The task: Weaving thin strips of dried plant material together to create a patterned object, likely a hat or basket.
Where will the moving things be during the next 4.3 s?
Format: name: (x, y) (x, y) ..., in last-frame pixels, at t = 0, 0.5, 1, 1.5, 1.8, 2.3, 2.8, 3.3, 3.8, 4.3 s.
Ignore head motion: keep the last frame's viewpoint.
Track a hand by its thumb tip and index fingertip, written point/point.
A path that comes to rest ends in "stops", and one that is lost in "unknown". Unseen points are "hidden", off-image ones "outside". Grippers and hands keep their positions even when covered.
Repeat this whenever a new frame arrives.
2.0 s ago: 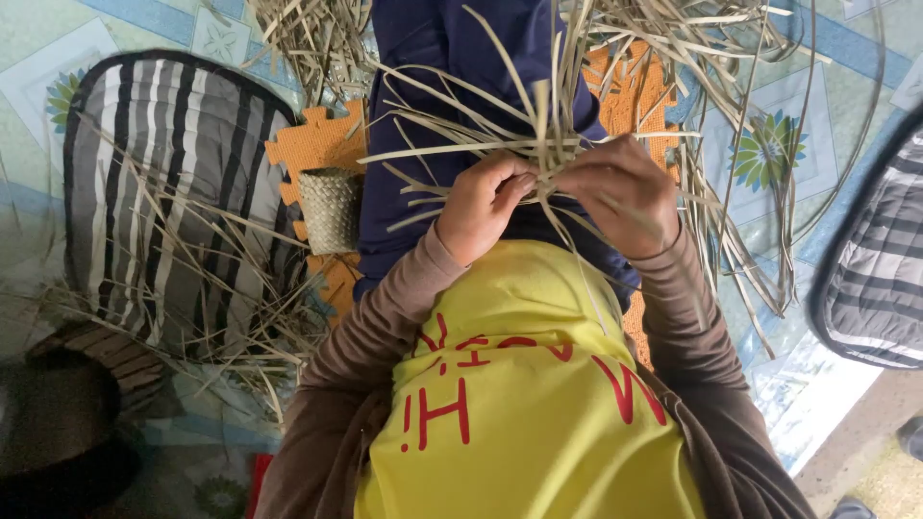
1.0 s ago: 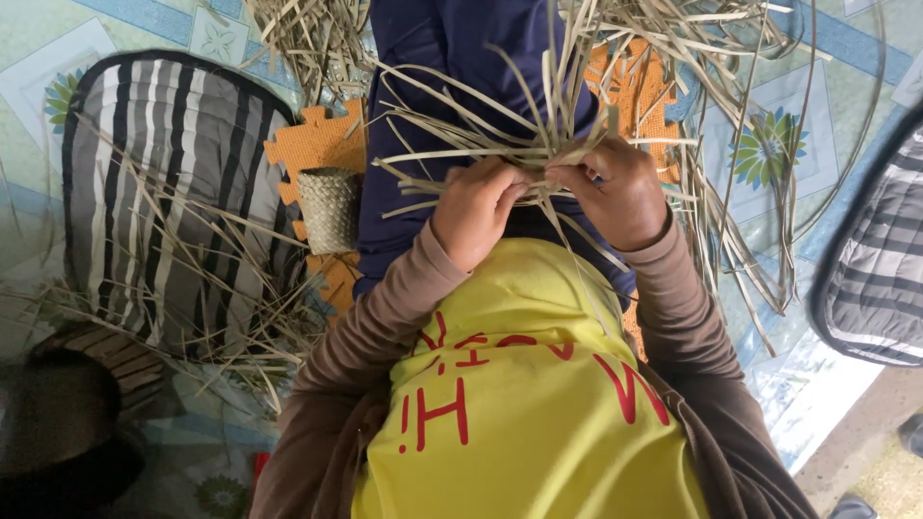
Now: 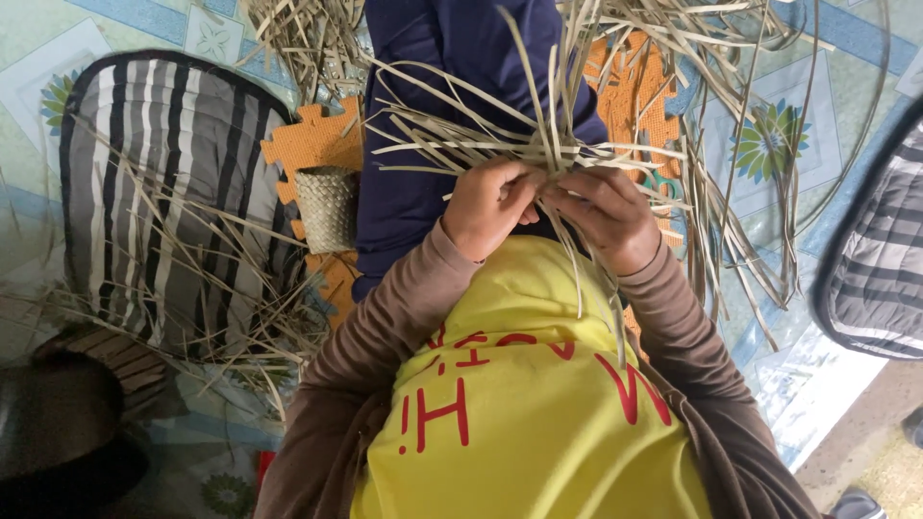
left hand: (533, 179)/(543, 179) (543, 187)/(547, 169) (530, 187)/(540, 179) (536, 185)/(538, 173) (529, 190)/(532, 176) (535, 189)/(531, 195) (548, 187)/(534, 196) (528, 194)/(527, 207) (505, 222)/(511, 180) (535, 253)/(565, 238)
right hand: (554, 198)/(550, 197) (560, 154)/(564, 152) (557, 204)/(553, 201) (565, 164)/(559, 161) (553, 162)/(569, 157) (552, 209)/(554, 197) (616, 318)/(612, 310) (543, 199)/(563, 167) (552, 198)/(554, 166) (539, 202)/(540, 173)

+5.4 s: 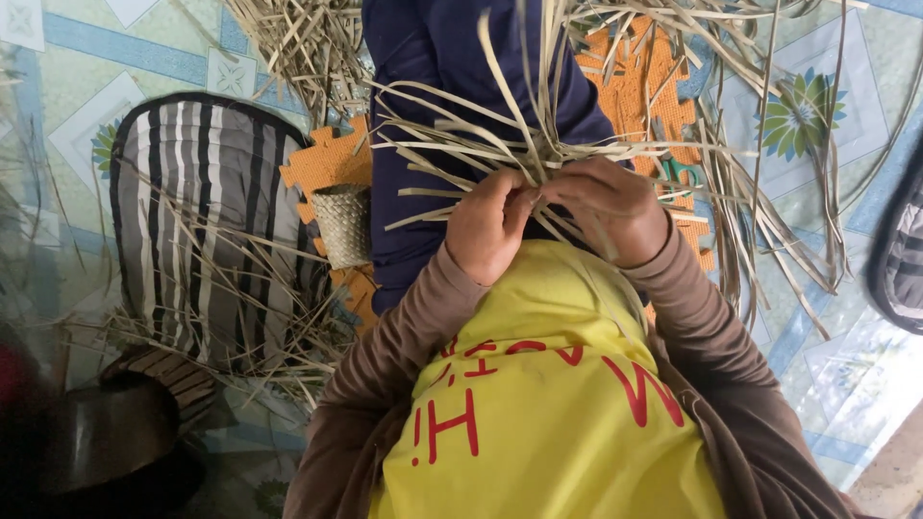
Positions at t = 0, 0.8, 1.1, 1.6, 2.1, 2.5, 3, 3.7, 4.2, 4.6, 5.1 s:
left hand: (533, 191)/(528, 192) (525, 182)/(531, 177) (535, 184)/(541, 177) (542, 185)/(546, 176) (529, 185)/(534, 178) (534, 184)/(537, 178) (536, 183)/(538, 187) (538, 184)/(543, 187) (482, 178)/(505, 170) (517, 183)/(500, 178) (530, 174)/(530, 183)
right hand: (554, 185)/(544, 185) (548, 174)/(546, 181) (548, 193)/(551, 197) (549, 153)/(556, 159) (552, 206)/(548, 203) (561, 174)/(550, 169) (553, 202)/(558, 195) (553, 187)/(553, 176) (558, 188)/(544, 168) (549, 196)/(536, 179) (556, 196)/(544, 187)

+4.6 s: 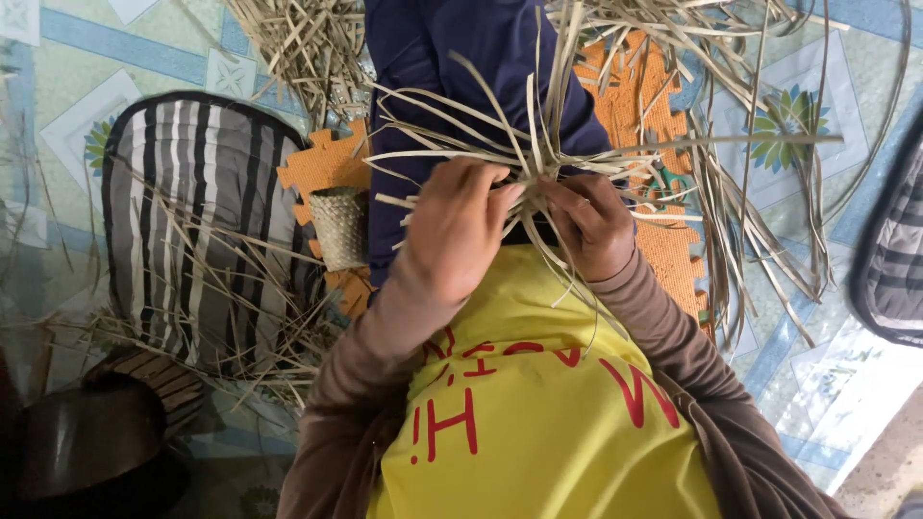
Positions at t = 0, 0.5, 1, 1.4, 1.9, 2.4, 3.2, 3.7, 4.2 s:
partly woven straw piece: (537, 185) (546, 181) (556, 175) (561, 175) (555, 176) stops
left hand: (522, 183)/(504, 179) (533, 176)/(533, 185) (551, 180)/(561, 180) (542, 182)/(548, 178) (550, 189)/(549, 176) (548, 190)/(548, 177) (544, 180)/(545, 181) (530, 180)/(526, 182) (545, 181)/(543, 177)
right hand: (552, 198)/(540, 180) (559, 197)/(548, 189) (564, 166)/(561, 164) (570, 194)/(555, 198) (555, 168)/(566, 157) (567, 204)/(563, 190) (561, 192)/(560, 171) (559, 190)/(559, 159) (564, 188)/(558, 159)

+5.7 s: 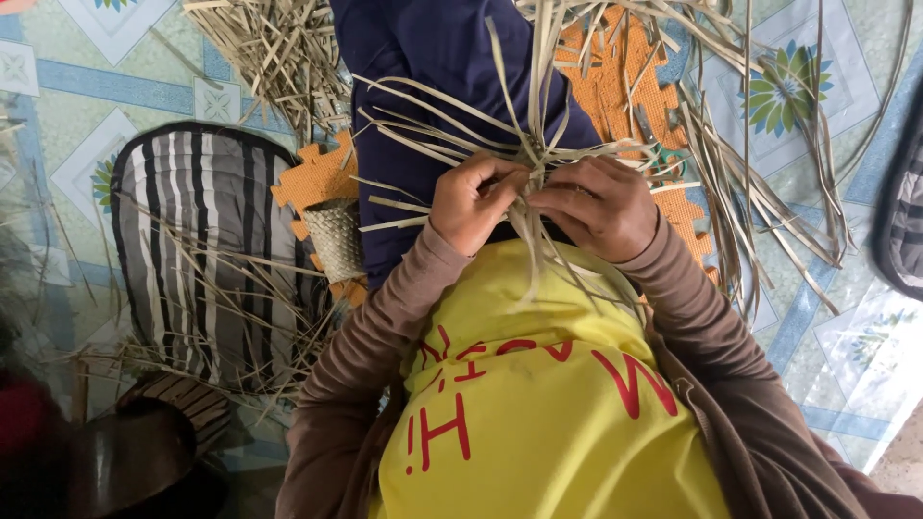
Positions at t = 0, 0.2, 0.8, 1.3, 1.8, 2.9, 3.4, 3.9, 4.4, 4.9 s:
partly woven straw piece: (534, 176) (532, 172) (533, 173) (530, 175) (567, 134) (518, 137) (507, 134) (499, 137) (506, 142) (496, 150)
left hand: (521, 174)/(526, 169) (526, 180)/(528, 174) (524, 173)/(526, 166) (531, 179)/(526, 180) (563, 128)/(550, 126) (546, 172)/(466, 75) (388, 35)/(334, 17) (485, 171)/(456, 160) (473, 147)/(480, 162) (482, 163)/(479, 166)
right hand: (538, 197)/(534, 194) (537, 161)/(537, 161) (556, 170)/(573, 184) (564, 198)/(559, 208) (537, 215)/(603, 51) (567, 134)/(540, 90) (565, 140)/(534, 92) (556, 156)/(537, 83) (547, 170)/(554, 117) (522, 250)/(559, 114)

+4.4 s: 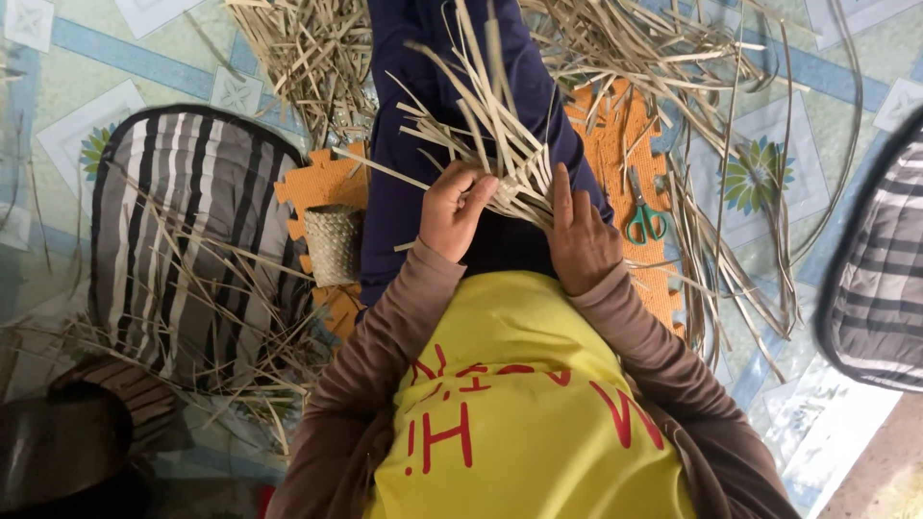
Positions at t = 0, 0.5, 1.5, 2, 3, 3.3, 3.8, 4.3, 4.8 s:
partly woven straw piece: (519, 182) (511, 186) (519, 183) (500, 185) (509, 188) stops
left hand: (493, 179)/(495, 195) (497, 196)/(493, 199) (421, 114)/(431, 116) (550, 259)/(572, 259) (507, 163)/(534, 146) (508, 277)/(497, 278) (509, 217)/(480, 214) (512, 205)/(510, 202) (507, 191)/(501, 207)
right hand: (548, 213)/(564, 166) (521, 283)/(572, 164) (488, 221)/(541, 141) (492, 226)/(535, 141) (490, 217)/(534, 142) (493, 223)/(538, 145) stops

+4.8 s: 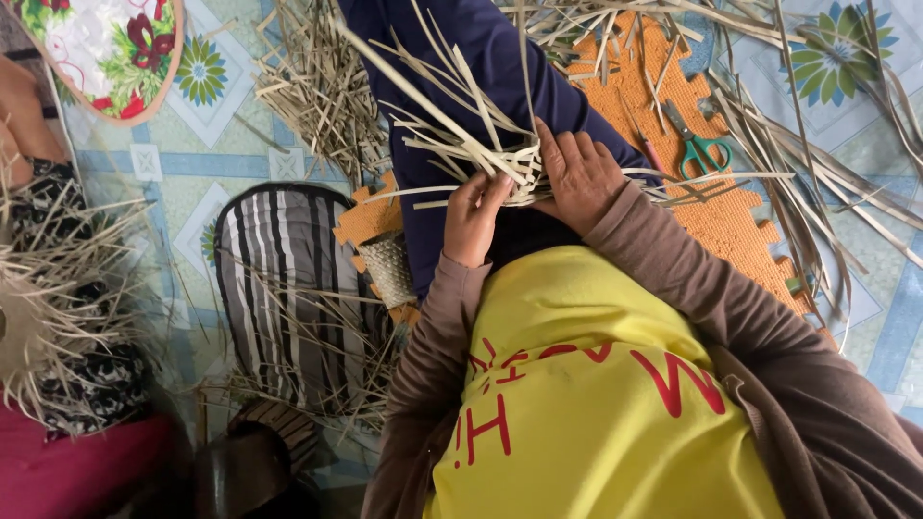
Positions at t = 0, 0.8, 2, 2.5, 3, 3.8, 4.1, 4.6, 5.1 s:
partly woven straw piece: (522, 170) (526, 167) (524, 172) (525, 174) (530, 175) (533, 174) (536, 185) stops
left hand: (512, 177)/(517, 192) (518, 185)/(474, 169) (495, 199)/(496, 188) (508, 192)/(503, 197) (517, 205)/(512, 206) (529, 193)/(531, 192) (522, 192)/(526, 191) (538, 197)/(539, 193) (538, 198)/(543, 192)
right hand: (538, 209)/(539, 116) (536, 204)/(545, 118) (541, 203)/(543, 120) (532, 202)/(545, 122) (538, 203)/(549, 128) (526, 178)/(534, 167) (541, 220)/(532, 223) (555, 186)/(539, 197) (538, 176)/(525, 180)

